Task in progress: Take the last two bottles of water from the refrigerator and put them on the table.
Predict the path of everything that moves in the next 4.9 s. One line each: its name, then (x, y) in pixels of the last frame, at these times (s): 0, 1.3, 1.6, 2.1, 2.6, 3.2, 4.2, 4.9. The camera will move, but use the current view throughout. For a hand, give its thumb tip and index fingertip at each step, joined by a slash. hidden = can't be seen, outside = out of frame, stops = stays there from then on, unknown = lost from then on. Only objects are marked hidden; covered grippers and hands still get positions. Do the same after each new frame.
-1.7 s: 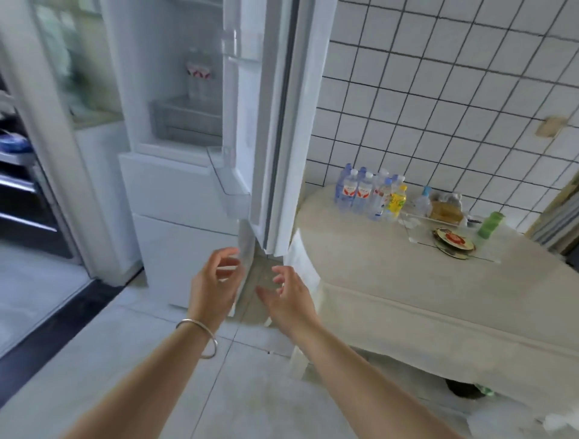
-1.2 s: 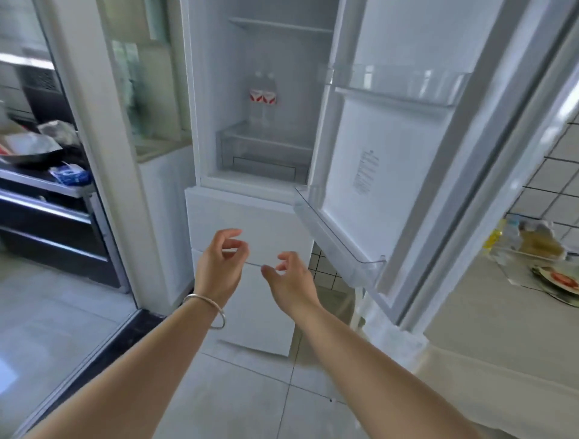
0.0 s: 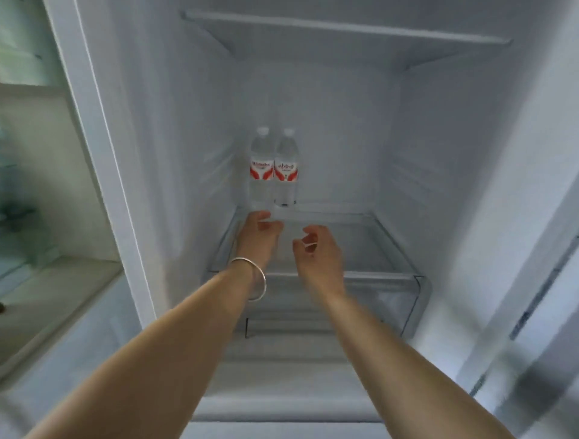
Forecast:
water bottle with red and white Wahaha label: (261, 169) (267, 173) (282, 198) outside hidden hidden outside outside
water bottle with red and white Chinese label: (286, 170) (296, 174) (325, 200) outside hidden hidden outside outside
left hand: (282, 223)/(274, 214) (275, 170)/(265, 174) (300, 193)/(280, 196) outside/(374, 415) unknown
right hand: (296, 240)/(303, 229) (282, 177)/(295, 171) (300, 201)/(313, 198) outside unknown

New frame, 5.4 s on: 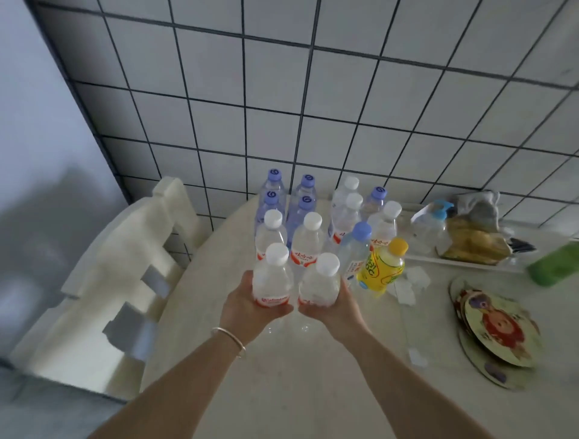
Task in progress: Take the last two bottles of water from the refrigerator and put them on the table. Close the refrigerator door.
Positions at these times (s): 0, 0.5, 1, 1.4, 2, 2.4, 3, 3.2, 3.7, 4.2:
water bottle with red and white Chinese label: (318, 291) (308, 283) (305, 290) stops
left hand: (294, 309)/(266, 280) (288, 305)/(265, 276) (264, 328)/(231, 288) outside/(182, 436) unknown
right hand: (297, 311)/(314, 281) (285, 302)/(306, 272) (308, 325)/(321, 305) outside unknown

